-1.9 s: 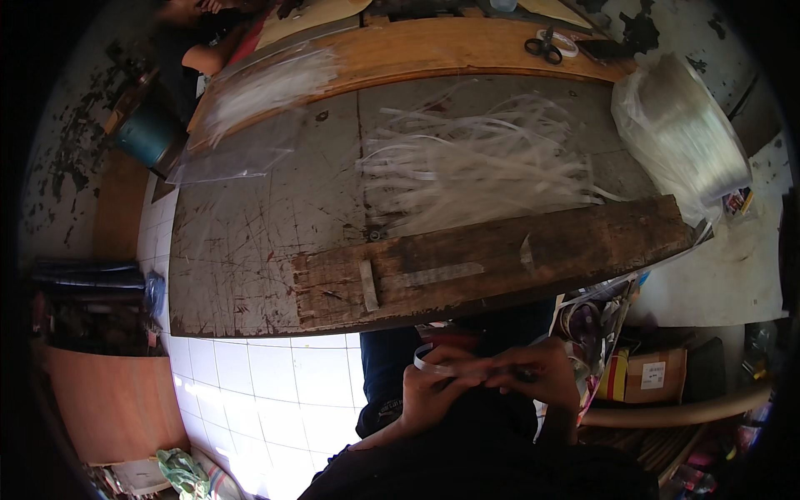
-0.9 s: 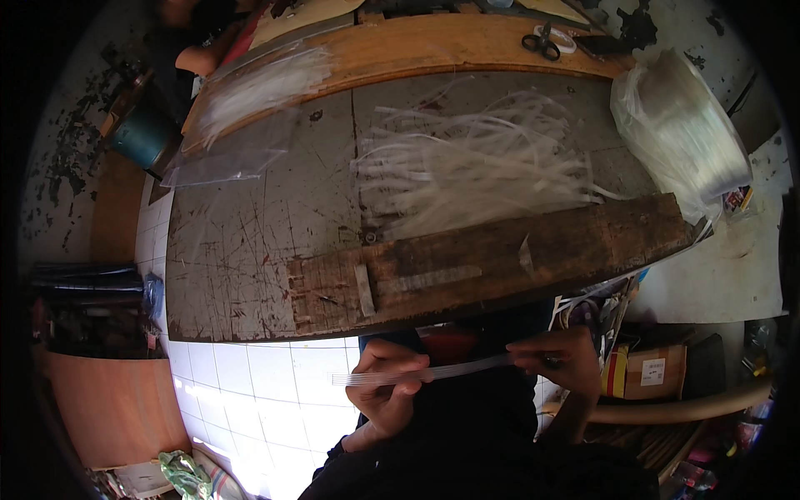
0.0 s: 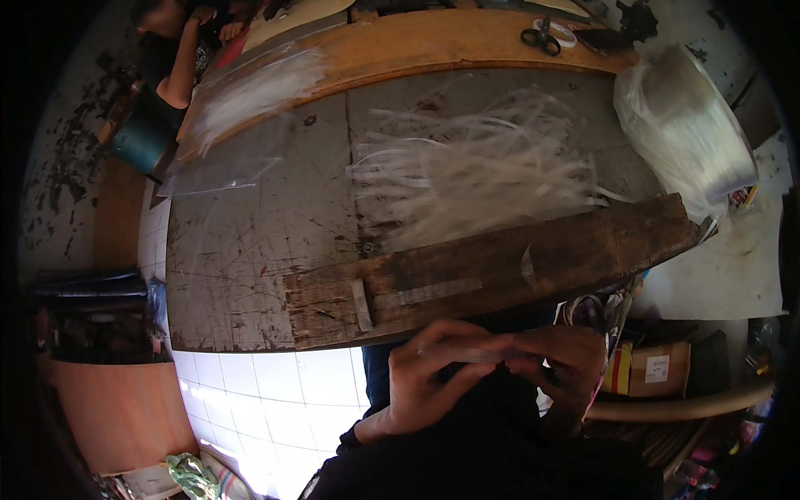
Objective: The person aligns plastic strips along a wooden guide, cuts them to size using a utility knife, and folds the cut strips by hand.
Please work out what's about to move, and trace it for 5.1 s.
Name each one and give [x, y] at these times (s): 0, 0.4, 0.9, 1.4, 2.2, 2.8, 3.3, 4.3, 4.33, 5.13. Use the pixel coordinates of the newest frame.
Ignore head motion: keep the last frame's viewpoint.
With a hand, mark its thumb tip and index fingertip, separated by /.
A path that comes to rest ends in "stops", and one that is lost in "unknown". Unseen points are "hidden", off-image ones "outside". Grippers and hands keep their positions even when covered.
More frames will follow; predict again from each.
red utility knife: [556, 371] [556, 369] [561, 371] [555, 384] [546, 398] [545, 404] [541, 405] [535, 399] [535, 399] [527, 403]
bunch of translucent plastic strips: [481, 354] [494, 356] [501, 359] [502, 362] [495, 366] [489, 365] [486, 360] stops
left hand: [490, 365]/[499, 341] [487, 366]/[493, 341] [494, 371]/[497, 347] [502, 368]/[507, 347] [496, 374]/[456, 364] [487, 379]/[453, 345] [479, 372]/[467, 346] [481, 364]/[469, 344] [481, 364]/[469, 343] [478, 365]/[457, 348]
right hand: [501, 368]/[509, 337] [508, 365]/[518, 336] [513, 366]/[521, 339] [506, 375]/[514, 340] [495, 379]/[509, 354] [492, 377]/[507, 356] [489, 378]/[502, 357] [490, 366]/[506, 348] [490, 366]/[505, 347] [487, 370]/[498, 349]

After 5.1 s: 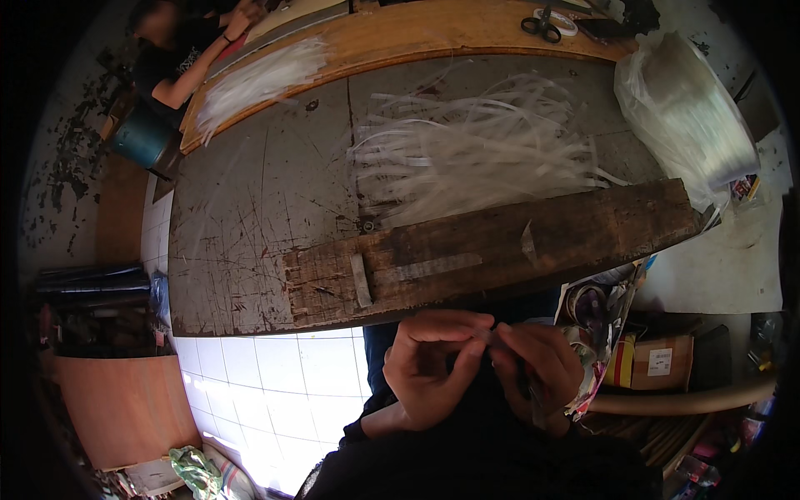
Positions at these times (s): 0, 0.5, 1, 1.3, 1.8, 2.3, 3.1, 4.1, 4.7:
red utility knife: [530, 384] [529, 381] [534, 367] [701, 190] [617, 136] [619, 160] stops
bunch of translucent plastic strips: [488, 335] [488, 332] [478, 333] [478, 325] [453, 326] [467, 337] [412, 341] [423, 342] [420, 342]
left hand: [479, 346]/[458, 327] [477, 342]/[457, 321] [448, 340]/[430, 329] [410, 343]/[397, 347] [353, 347]/[336, 365] [444, 342]/[429, 351] [400, 357]/[382, 366] [416, 352]/[397, 367] [416, 351]/[396, 365]
right hand: [489, 352]/[500, 329] [489, 347]/[501, 326] [499, 343]/[522, 310] [672, 146]/[687, 134] [605, 148]/[616, 131] [484, 357]/[471, 316] [431, 359]/[436, 339] [441, 355]/[447, 338] [439, 359]/[441, 340]

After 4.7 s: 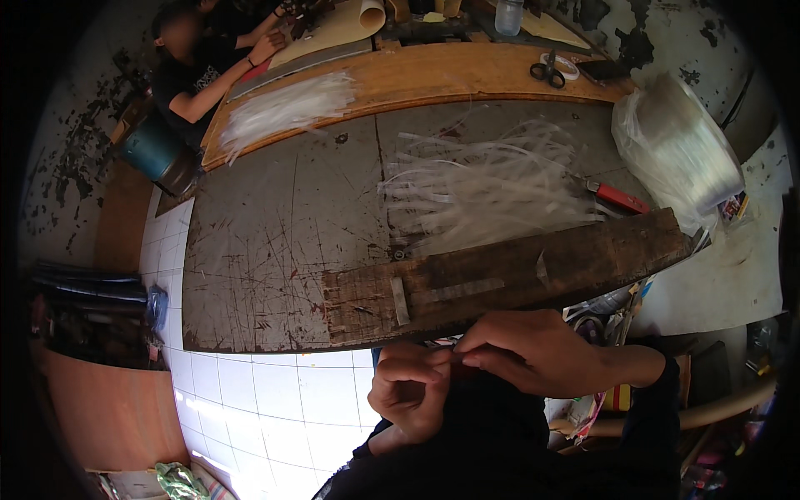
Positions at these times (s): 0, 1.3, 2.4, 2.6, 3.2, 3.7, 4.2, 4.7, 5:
bunch of translucent plastic strips: [452, 354] [454, 352] [489, 343] [484, 345] [486, 349] [488, 346] [491, 347] [475, 354] [492, 359]
single translucent plastic strip: hidden hidden [449, 133] [446, 134] [446, 25] [447, 41] [460, 47] [445, 137] [451, 249]
left hand: [446, 365]/[431, 375] [445, 364]/[431, 373] [414, 358]/[401, 375] [408, 361]/[397, 376] [413, 365]/[400, 382] [415, 362]/[403, 381] [413, 368]/[399, 385] [396, 379]/[388, 390] [438, 379]/[458, 377]
right hand: [471, 367]/[472, 351] [471, 368]/[470, 352] [457, 123]/[454, 122] [462, 124]/[458, 125] [459, 38]/[452, 44] [460, 57]/[458, 53] [475, 64]/[467, 66] [469, 131]/[456, 128] [511, 248]/[490, 242]

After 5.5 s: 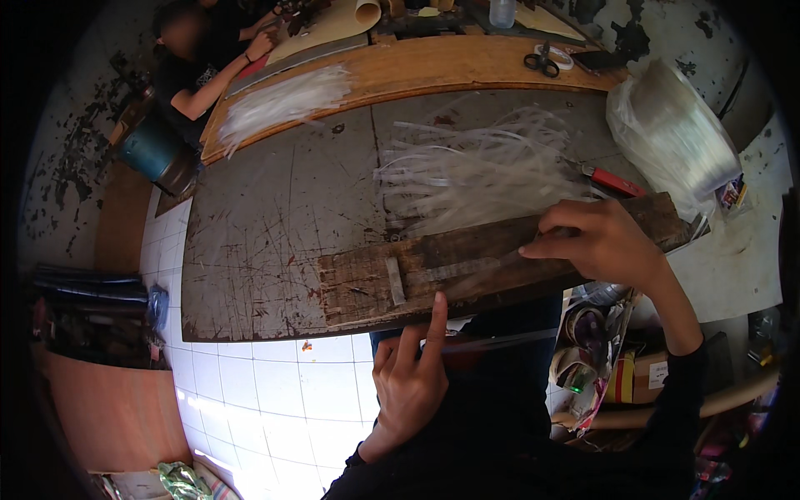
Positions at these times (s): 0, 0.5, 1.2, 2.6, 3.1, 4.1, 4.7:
bunch of translucent plastic strips: [488, 343] [483, 342] [464, 340] [446, 341] [455, 344] [459, 345] [472, 343]
single translucent plastic strip: [506, 261] [557, 233] [498, 261] [508, 256] [514, 258] [496, 253] [511, 257]
left hand: [419, 347]/[437, 297] [410, 338]/[431, 291] [390, 343]/[395, 300] [390, 345]/[404, 304] [391, 343]/[404, 286] [367, 346]/[394, 283] [364, 344]/[390, 284]
right hand: [554, 255]/[533, 253] [493, 289]/[478, 263] [477, 303]/[462, 279] [457, 289]/[463, 290] [448, 291]/[432, 278] [475, 301]/[513, 229] [505, 304]/[546, 244]

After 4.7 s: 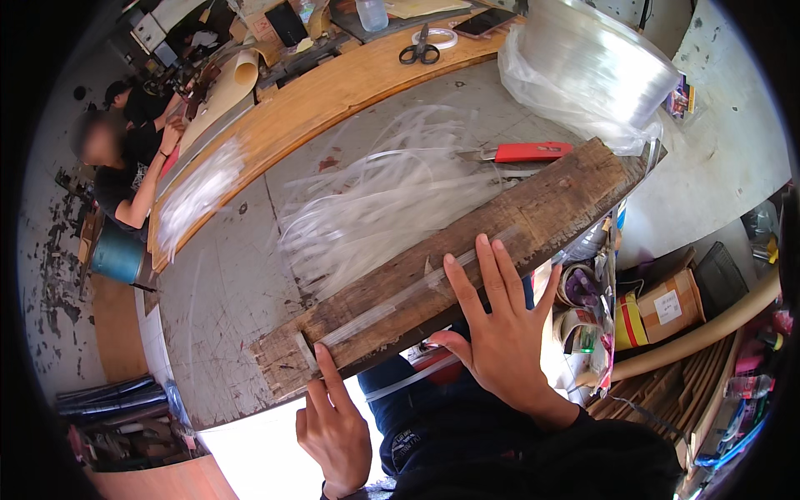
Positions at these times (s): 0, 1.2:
bunch of translucent plastic strips: [419, 375] [446, 361]
right hand: [427, 336]/[453, 262] [558, 264]/[533, 218]

